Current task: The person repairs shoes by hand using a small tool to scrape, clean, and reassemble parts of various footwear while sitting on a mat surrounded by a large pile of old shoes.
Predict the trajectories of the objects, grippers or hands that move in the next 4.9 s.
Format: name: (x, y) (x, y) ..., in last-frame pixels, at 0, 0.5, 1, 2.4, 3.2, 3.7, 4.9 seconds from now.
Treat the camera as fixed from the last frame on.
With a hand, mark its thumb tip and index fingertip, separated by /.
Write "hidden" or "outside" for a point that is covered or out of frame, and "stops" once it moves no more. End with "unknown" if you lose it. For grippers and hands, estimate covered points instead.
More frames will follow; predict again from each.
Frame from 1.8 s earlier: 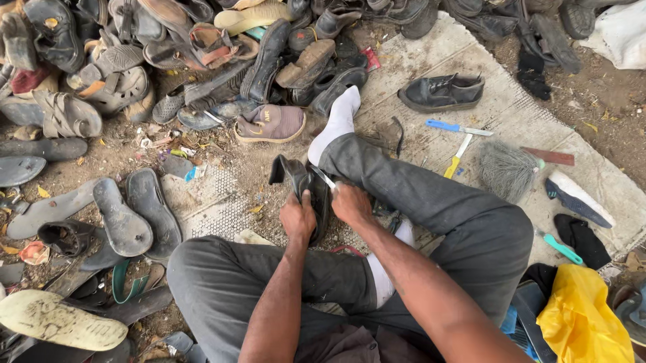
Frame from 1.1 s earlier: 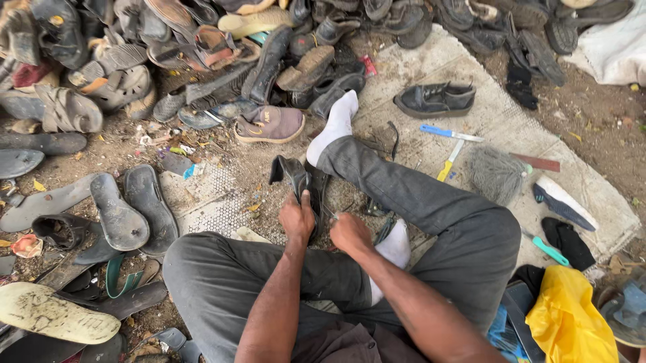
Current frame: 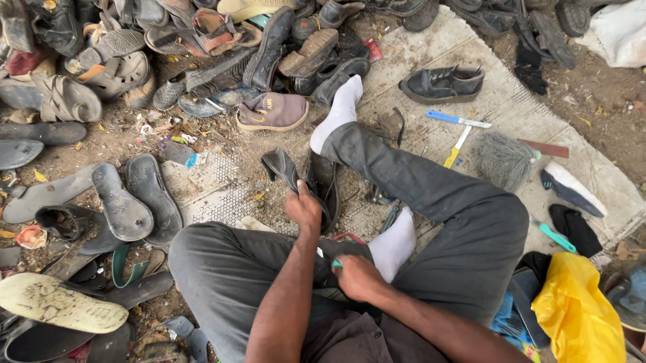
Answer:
teal-handled knife: (331, 260) (337, 227) (338, 245) (349, 233) (365, 217) (354, 207) (335, 212)
worn black shoe upper: (286, 171) (293, 171) (286, 178) (284, 180) (275, 193) (271, 199) (272, 199)
black shoe sole: (324, 190) (326, 192) (329, 195) (325, 194) (291, 168) (286, 169) (285, 168)
left hand: (299, 183)/(302, 192) (304, 181)/(303, 188) (298, 186)/(305, 192) (313, 234)/(326, 218) (327, 180)/(326, 181) (332, 192)/(323, 185) (326, 188)/(321, 183)
right hand: (335, 268)/(339, 267) (344, 238)/(340, 238) (335, 255)/(339, 261) (349, 241)/(352, 241) (366, 229)/(363, 231) (356, 213)/(357, 209) (334, 223)/(335, 221)

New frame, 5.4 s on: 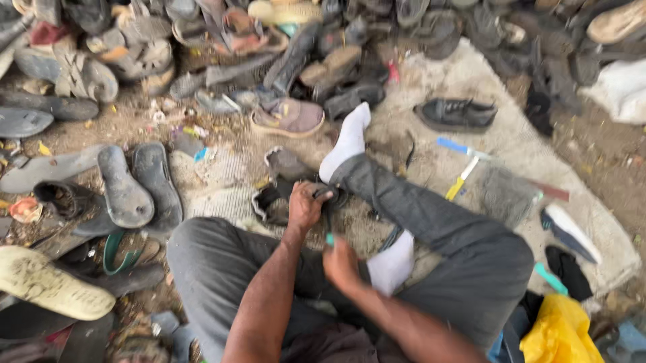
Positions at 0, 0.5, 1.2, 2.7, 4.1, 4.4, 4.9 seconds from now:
teal-handled knife: (330, 234) (337, 259) (352, 250) (318, 193) (333, 232) (343, 250) (356, 232)
worn black shoe upper: (277, 201) (270, 193) (276, 202) (273, 210) (276, 212) (268, 213) (255, 202)
black shoe sole: (298, 173) (315, 195) stops
left hand: (331, 195)/(326, 190) (306, 221)/(310, 218) (299, 194)/(281, 180) (292, 184)/(290, 193) (285, 182)/(280, 181) (259, 172)/(258, 177) (306, 184)/(281, 168)
right hand: (327, 245)/(329, 245) (340, 272)/(336, 269) (354, 265)/(348, 255) (326, 203)/(322, 191) (344, 242)/(334, 227) (350, 257)/(348, 255) (358, 237)/(357, 225)

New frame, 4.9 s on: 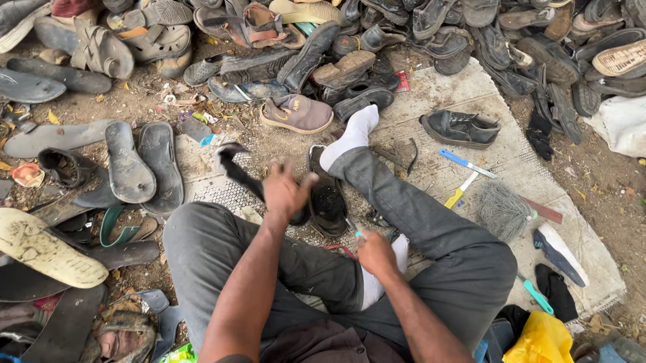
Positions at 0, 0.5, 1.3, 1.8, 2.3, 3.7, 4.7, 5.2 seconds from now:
teal-handled knife: (356, 231) (342, 226) (345, 212) (394, 236) (557, 133) (332, 193) (361, 224) (364, 223)
worn black shoe upper: (262, 189) (288, 166) hidden hidden hidden hidden hidden hidden
black shoe sole: (326, 194) (326, 194) (329, 192) (342, 209) (503, 45) hidden hidden hidden
black lace-up leather shoe: (459, 129) (459, 129) (459, 129) (459, 129) (459, 129) (298, 187) (314, 181) (311, 196)
left hand: (314, 177)/(291, 159) (314, 183)/(310, 168) (103, 207)/(89, 213) (299, 173)/(288, 169) (298, 171)/(288, 165) (297, 155)/(288, 162) (311, 202)/(311, 199) (309, 211)/(297, 209)
right hand: (357, 236)/(357, 225) (346, 236)/(344, 221) (330, 226)/(336, 230) (369, 250)/(373, 251) (526, 123)/(547, 139) (314, 204)/(317, 197) (364, 231)/(361, 235) (365, 237)/(365, 241)

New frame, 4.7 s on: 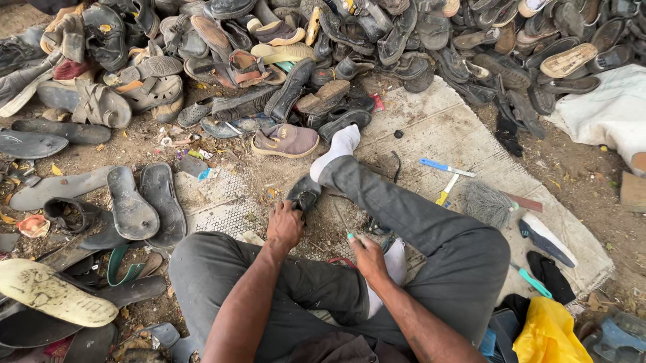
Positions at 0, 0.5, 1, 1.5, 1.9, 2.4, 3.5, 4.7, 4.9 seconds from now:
teal-handled knife: (348, 232) (351, 231) (348, 228) (334, 214) (334, 216) (333, 214) (322, 254) (332, 244) (326, 231)
black lace-up leather shoe: (299, 202) (299, 216) (294, 228) (296, 230) (295, 233) (294, 230) (304, 221) (313, 225) (310, 222)
left hand: (298, 219)/(298, 217) (298, 228)/(287, 229) (319, 230)/(295, 206) (317, 231)/(302, 213) (318, 229)/(301, 215) (318, 230)/(300, 217) (322, 215)/(304, 206) (325, 201)/(308, 215) (321, 198)/(308, 213)
right hand: (352, 238)/(350, 242) (354, 244)/(355, 247) (355, 237)/(355, 226) (340, 225)/(341, 211) (339, 233)/(340, 216) (338, 229)/(340, 212) (331, 262)/(327, 254) (334, 251)/(333, 236) (333, 239)/(331, 228)

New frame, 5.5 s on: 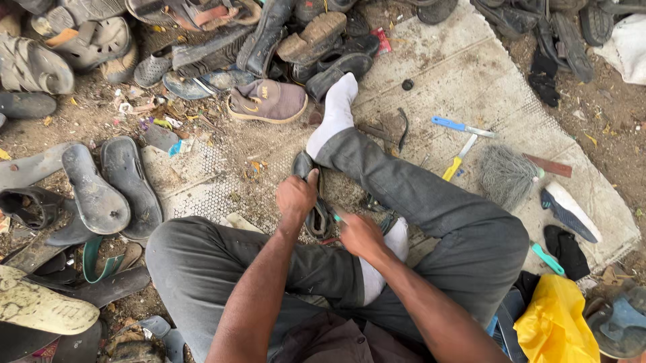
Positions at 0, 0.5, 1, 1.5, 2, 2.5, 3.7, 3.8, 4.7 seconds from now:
teal-handled knife: (334, 215) (338, 231) (332, 234) (336, 245) (343, 253) (343, 224) (328, 233) (327, 219) (342, 215)
black lace-up leather shoe: (312, 195) (312, 197) (313, 193) (310, 189) (312, 189) (310, 176) (305, 171) (305, 169) (302, 176)
left hand: (316, 171)/(300, 186) (313, 172)/(301, 195) (310, 163)/(298, 183) (303, 160)/(298, 185) (343, 209)/(294, 187) (320, 187)/(285, 173) (312, 183)/(287, 162) (310, 183)/(290, 164) (306, 192)/(296, 173)
right hand: (341, 225)/(337, 212) (342, 236)/(339, 226) (336, 246)/(337, 232) (339, 258)/(339, 243) (343, 262)/(347, 249) (344, 234)/(345, 214) (330, 250)/(333, 223) (329, 238)/(333, 216) (345, 239)/(350, 218)

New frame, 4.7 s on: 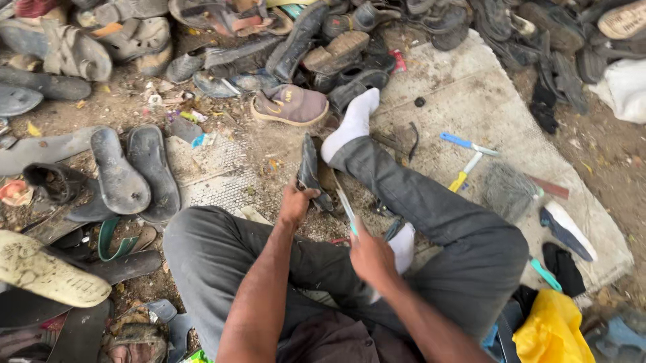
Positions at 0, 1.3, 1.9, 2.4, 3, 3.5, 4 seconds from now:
teal-handled knife: (350, 217) (365, 226) (352, 202) (342, 201) (340, 212) (330, 225) (331, 210)
black lace-up leather shoe: (314, 177) (311, 180) (290, 191) (285, 188) (286, 190) (282, 199) (302, 198)
left hand: (317, 193)/(307, 175) (361, 206)/(345, 195) (336, 192)/(329, 177) (334, 189)/(326, 178) (333, 186)/(326, 173) (331, 183)/(322, 172) (323, 185)/(312, 173)
right hand: (353, 239)/(358, 220) (365, 235)/(366, 228) (355, 209)/(356, 200) (344, 211)/(344, 202) (339, 221)/(341, 212) (335, 231)/(333, 220) (334, 218)/(334, 211)

